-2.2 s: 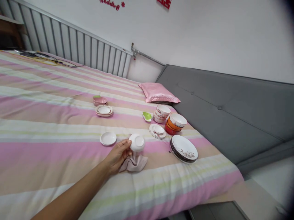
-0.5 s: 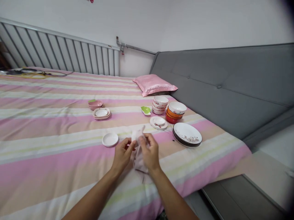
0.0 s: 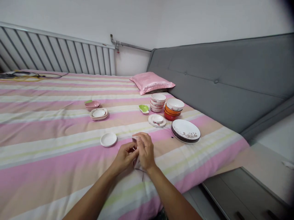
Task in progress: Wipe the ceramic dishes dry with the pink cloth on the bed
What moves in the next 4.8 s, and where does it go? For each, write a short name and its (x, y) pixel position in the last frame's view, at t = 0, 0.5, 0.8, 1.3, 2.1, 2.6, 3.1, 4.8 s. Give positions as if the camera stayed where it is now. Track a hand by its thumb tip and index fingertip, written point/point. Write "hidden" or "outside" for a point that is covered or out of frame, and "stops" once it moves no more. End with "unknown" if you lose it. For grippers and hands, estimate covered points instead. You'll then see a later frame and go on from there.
small white ceramic dish: (135, 141) (140, 139) (137, 134) (134, 133) (137, 133) (129, 137) (122, 143) (158, 119)
pink cloth: (138, 161) (138, 159) (138, 157) (137, 155) (137, 157) (134, 159) (133, 161) (137, 153)
left hand: (141, 149)/(141, 152) (137, 144)/(138, 147) (134, 140)/(135, 141) (129, 136)/(130, 138) (132, 138)/(133, 136) (126, 136)/(130, 134) (120, 133)/(126, 136) (126, 134)/(133, 141)

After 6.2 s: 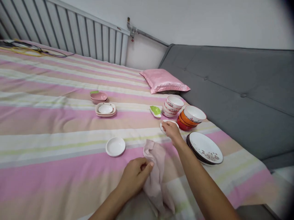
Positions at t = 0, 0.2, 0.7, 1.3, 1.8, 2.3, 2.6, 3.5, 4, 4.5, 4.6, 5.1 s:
pink cloth: (156, 174) (156, 178) (151, 184) (159, 182) (161, 181) (162, 180) (172, 185) (196, 182) (199, 187) (168, 175) (168, 174) (172, 178)
small white ceramic dish: (115, 146) (115, 146) (115, 147) (152, 135) (140, 151) (141, 152) (140, 152) (152, 150) (170, 163) (168, 161) (167, 161) (165, 159)
left hand: (153, 163)/(151, 174) (151, 163)/(150, 171) (145, 166)/(143, 174) (148, 154)/(146, 150) (144, 154)/(144, 147) (141, 151)/(145, 147) (140, 151)/(145, 147) (150, 146)/(155, 143) (164, 154)/(174, 156) (158, 152)/(169, 153) (159, 152)/(169, 153) (171, 165)/(166, 156)
right hand: (162, 122)/(161, 128) (139, 133)/(140, 136) (124, 148)/(126, 148) (157, 142)/(162, 142) (162, 160)/(162, 159) (166, 163)/(161, 164) (192, 161)/(177, 155) (237, 175)/(221, 162) (225, 167)/(212, 155) (176, 160)/(173, 165) (171, 157)/(175, 153) (178, 165)/(178, 154)

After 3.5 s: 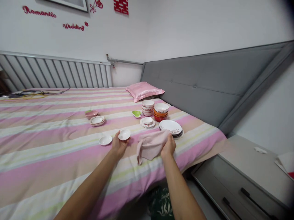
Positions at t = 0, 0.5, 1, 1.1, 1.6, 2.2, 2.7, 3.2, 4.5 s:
pink cloth: (152, 145) (148, 144) (131, 142) (132, 142) (135, 144) (133, 143) (137, 145) (134, 146) (134, 147)
small white ceramic dish: (124, 134) (133, 137) (132, 136) (131, 136) (130, 135) (127, 135) (134, 137) stops
left hand: (122, 131)/(126, 130) (129, 133)/(136, 134) (125, 132)/(132, 132) (126, 133)/(133, 133) (133, 137)/(131, 134) (130, 136)/(130, 133) (135, 143)/(135, 131) (132, 142)/(136, 136) (131, 139)/(135, 135)
right hand: (170, 134)/(169, 132) (159, 130)/(158, 128) (135, 134)/(136, 138) (133, 134)/(137, 132) (138, 137)/(139, 132) (136, 137)/(136, 133) (140, 135)/(140, 133) (136, 138)/(131, 136) (139, 138)/(138, 138)

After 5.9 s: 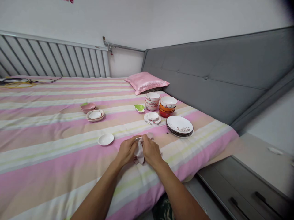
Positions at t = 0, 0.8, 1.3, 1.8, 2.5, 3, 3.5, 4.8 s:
small white ceramic dish: (139, 142) (142, 139) (137, 143) (135, 138) (139, 137) (141, 142) (136, 145) (143, 138)
left hand: (136, 142)/(143, 137) (139, 139)/(141, 132) (139, 139)/(142, 134) (139, 140)/(137, 133) (140, 140)/(138, 128) (140, 144)/(142, 133) (137, 143)/(140, 135) (141, 140)/(142, 133)

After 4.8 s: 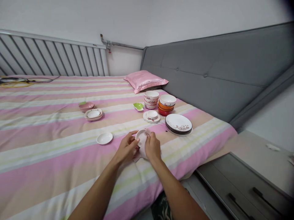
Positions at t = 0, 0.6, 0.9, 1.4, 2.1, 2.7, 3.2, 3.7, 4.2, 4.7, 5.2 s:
small white ceramic dish: (142, 137) (137, 144) (136, 145) (140, 139) (140, 140) (139, 141) (139, 141) (142, 138) (137, 145) (145, 137) (140, 142)
left hand: (140, 138)/(141, 132) (136, 136)/(141, 138) (135, 135)/(141, 137) (139, 138)/(142, 132) (138, 137)/(140, 131) (137, 137)/(141, 134) (137, 136)/(141, 133) (140, 138)/(142, 132) (138, 135)/(142, 139) (143, 142)/(143, 131) (138, 137)/(142, 132)
right hand: (149, 135)/(146, 136) (144, 138)/(142, 139) (142, 139)/(141, 140) (147, 136)/(145, 138) (147, 136)/(145, 138) (146, 137)/(144, 139) (147, 136)/(144, 138) (149, 135)/(147, 137) (144, 138)/(143, 140) (151, 135)/(148, 137) (147, 136)/(145, 139)

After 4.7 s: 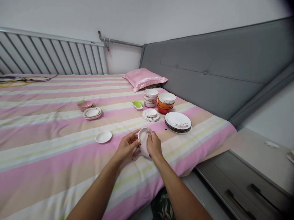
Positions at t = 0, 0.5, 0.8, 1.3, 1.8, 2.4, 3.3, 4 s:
small white ceramic dish: (144, 136) (138, 140) stops
left hand: (142, 140)/(142, 129) (137, 135)/(141, 130) (136, 135)/(141, 131) (137, 135)/(141, 130) (140, 138)/(141, 133) (140, 140)/(141, 133) (141, 139)/(141, 135) (139, 139)/(139, 133)
right hand: (150, 133)/(147, 136) (145, 135)/(144, 137) (144, 135)/(144, 136) (146, 132)/(144, 130) (145, 134)/(142, 131) (145, 135)/(143, 135) (146, 134)/(142, 133) (147, 135)/(143, 135)

